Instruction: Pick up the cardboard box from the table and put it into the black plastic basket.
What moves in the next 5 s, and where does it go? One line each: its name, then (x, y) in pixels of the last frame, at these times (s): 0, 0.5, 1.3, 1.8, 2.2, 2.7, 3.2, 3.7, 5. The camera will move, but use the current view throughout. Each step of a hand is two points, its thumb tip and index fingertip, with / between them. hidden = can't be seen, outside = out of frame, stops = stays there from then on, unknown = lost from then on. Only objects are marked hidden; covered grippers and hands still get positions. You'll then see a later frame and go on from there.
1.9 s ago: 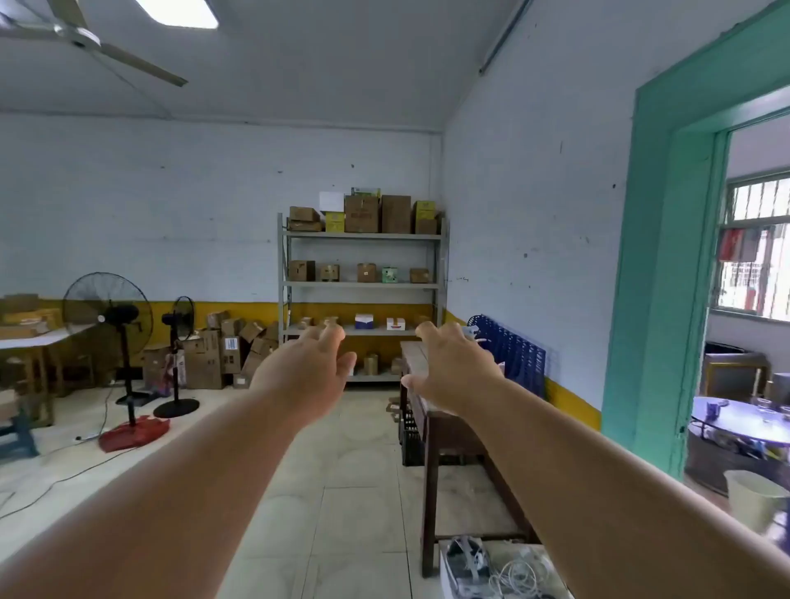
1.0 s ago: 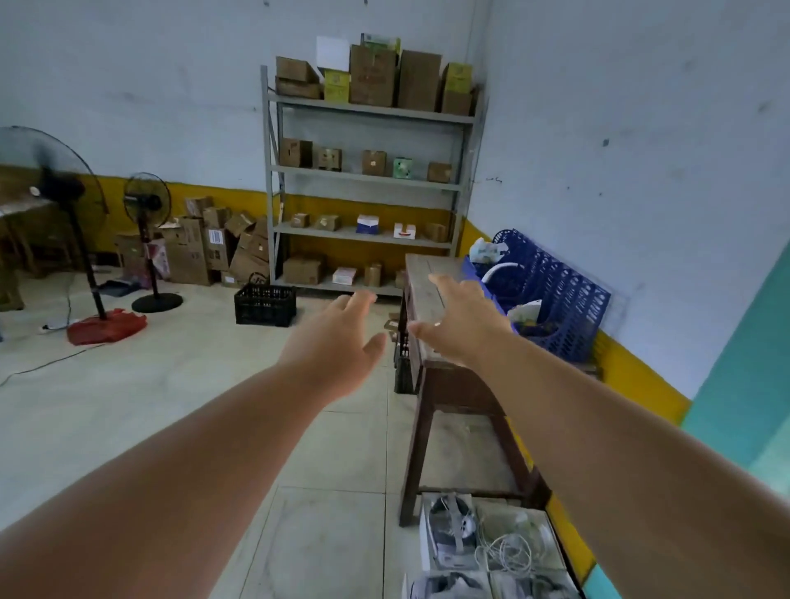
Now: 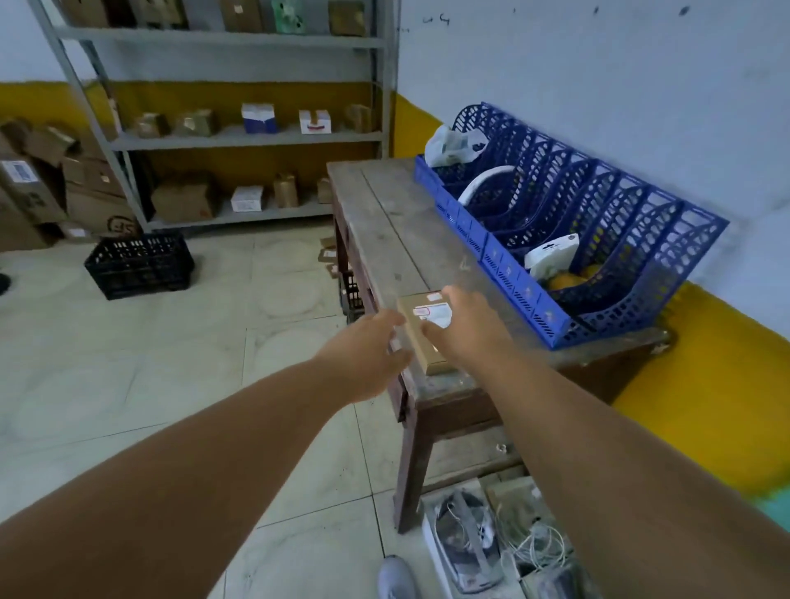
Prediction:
flat cardboard box with white label and two red-edged stickers at one end: (430, 330) (431, 315) outside outside outside outside outside (15, 118) (123, 241)
left hand: (412, 345)/(404, 314) (436, 321)/(437, 311) outside outside outside outside outside outside/(6, 119) (113, 242)/(111, 242)
right hand: (420, 322)/(441, 291) (437, 319)/(456, 306) outside outside outside outside outside (27, 110)/(34, 118) (128, 244)/(137, 246)

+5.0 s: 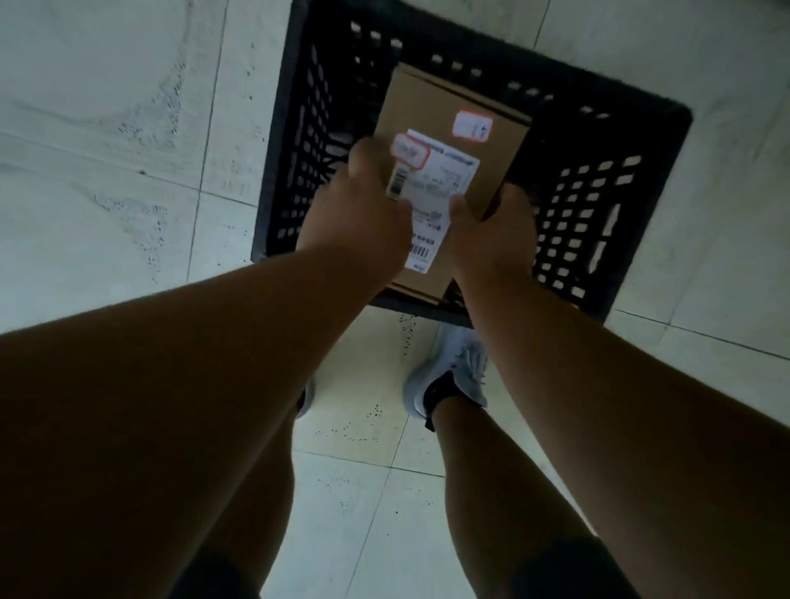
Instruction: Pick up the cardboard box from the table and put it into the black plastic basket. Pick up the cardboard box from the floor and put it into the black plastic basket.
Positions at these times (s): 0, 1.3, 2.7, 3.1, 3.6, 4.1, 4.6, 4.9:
flat cardboard box with white label and two red-edged stickers at one end: (438, 183) (370, 211) stops
left hand: (399, 195)/(379, 147) (387, 145)/(383, 131) unknown
right hand: (453, 194)/(476, 191) (409, 129)/(422, 100) unknown

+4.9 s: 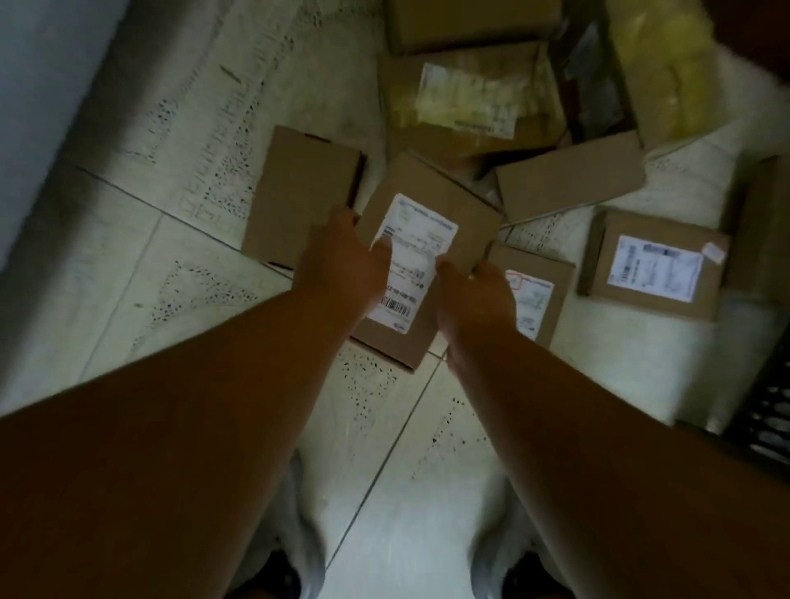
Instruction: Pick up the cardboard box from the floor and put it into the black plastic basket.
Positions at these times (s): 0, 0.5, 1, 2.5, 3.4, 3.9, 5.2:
flat cardboard box with plain white label: (413, 259) hidden hidden hidden hidden outside outside

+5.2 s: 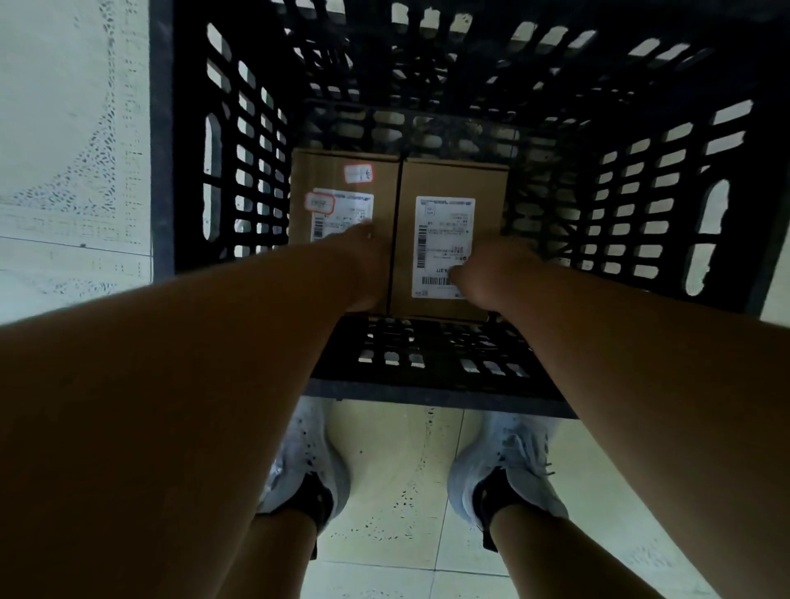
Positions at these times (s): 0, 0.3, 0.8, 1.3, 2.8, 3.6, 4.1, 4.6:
left hand: (364, 283)/(376, 239) (391, 256)/(424, 179) unknown
right hand: (451, 270)/(469, 244) (464, 244)/(484, 176) unknown

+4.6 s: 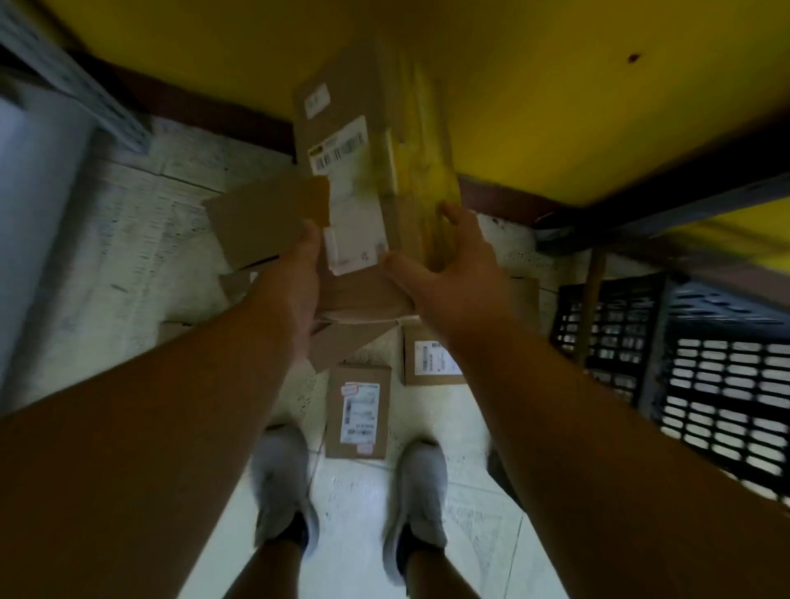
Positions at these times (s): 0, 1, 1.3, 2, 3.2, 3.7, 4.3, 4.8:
thick cardboard box with yellow tape: (377, 185) hidden hidden hidden outside outside outside outside

